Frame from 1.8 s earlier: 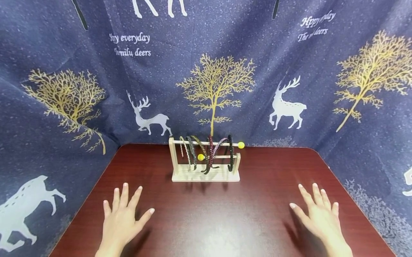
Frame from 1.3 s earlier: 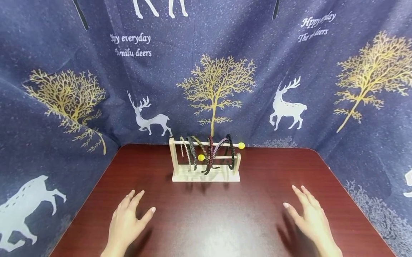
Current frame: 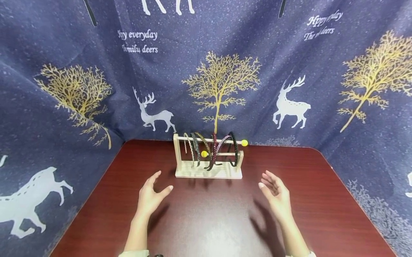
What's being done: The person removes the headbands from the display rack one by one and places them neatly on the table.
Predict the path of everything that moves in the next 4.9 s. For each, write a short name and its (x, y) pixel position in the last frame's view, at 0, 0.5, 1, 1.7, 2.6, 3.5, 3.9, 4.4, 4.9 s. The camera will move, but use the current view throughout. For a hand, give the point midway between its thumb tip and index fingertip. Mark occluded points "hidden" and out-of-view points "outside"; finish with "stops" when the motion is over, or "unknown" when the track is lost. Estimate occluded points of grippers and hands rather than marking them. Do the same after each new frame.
black headband: (234, 150) (234, 150) (234, 150) (234, 150) (235, 151) (240, 144) (246, 142) (258, 141) (267, 148)
left hand: (164, 181) (171, 175) (174, 172) (180, 165) (182, 168) stops
right hand: (263, 179) (255, 173) (249, 170) (241, 164) (234, 169) (238, 161) (244, 161) (256, 160) (265, 164)

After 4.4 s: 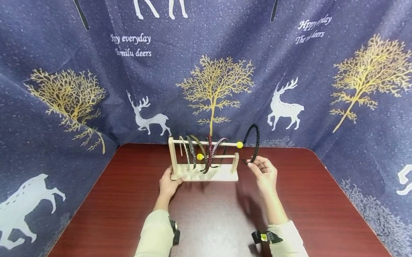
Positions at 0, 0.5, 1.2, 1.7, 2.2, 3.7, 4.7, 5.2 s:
black headband: (253, 143) (261, 149) (267, 161) (263, 163) (260, 167) (255, 168) stops
right hand: (251, 162) (260, 165) (260, 172) (256, 174) (251, 174) (246, 170) (230, 167) (218, 167)

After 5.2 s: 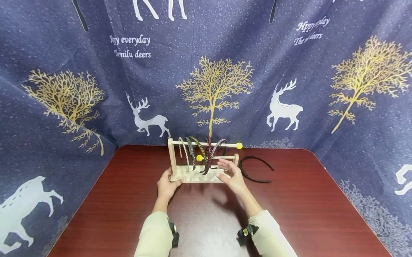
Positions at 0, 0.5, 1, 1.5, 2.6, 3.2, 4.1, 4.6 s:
pink sparkly headband: (216, 149) (216, 149) (221, 154) (224, 145) (244, 143) (259, 150) (275, 160) (286, 165)
right hand: (218, 168) (212, 169) (219, 171) (223, 162) (241, 159) (255, 166) (273, 175) (284, 177)

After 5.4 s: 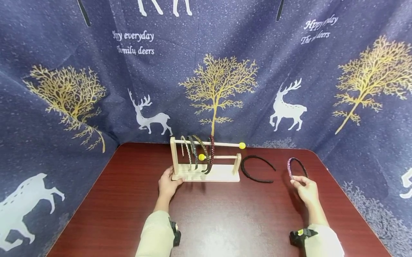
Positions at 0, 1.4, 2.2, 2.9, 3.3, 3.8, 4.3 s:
right hand: (293, 180) (286, 178) (284, 171) (271, 169) (264, 170) (256, 173) (245, 172)

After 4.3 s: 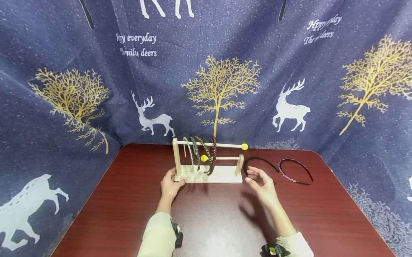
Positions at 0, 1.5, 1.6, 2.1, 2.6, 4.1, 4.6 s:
dark red toothed headband: (214, 156) (214, 156) (214, 156) (214, 154) (216, 153) (248, 149) (249, 148)
right hand: (248, 174) (220, 164) (217, 164) (214, 162) (218, 161) (250, 165) (251, 163)

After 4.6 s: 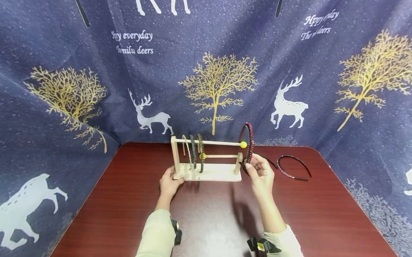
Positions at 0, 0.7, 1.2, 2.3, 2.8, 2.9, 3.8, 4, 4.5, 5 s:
dark red toothed headband: (247, 145) (250, 150) (233, 166) (204, 199) (201, 205) stops
right hand: (249, 160) (250, 168) (232, 185) (205, 216) (199, 224) (198, 224) (202, 207) (205, 197) (208, 178) (206, 165)

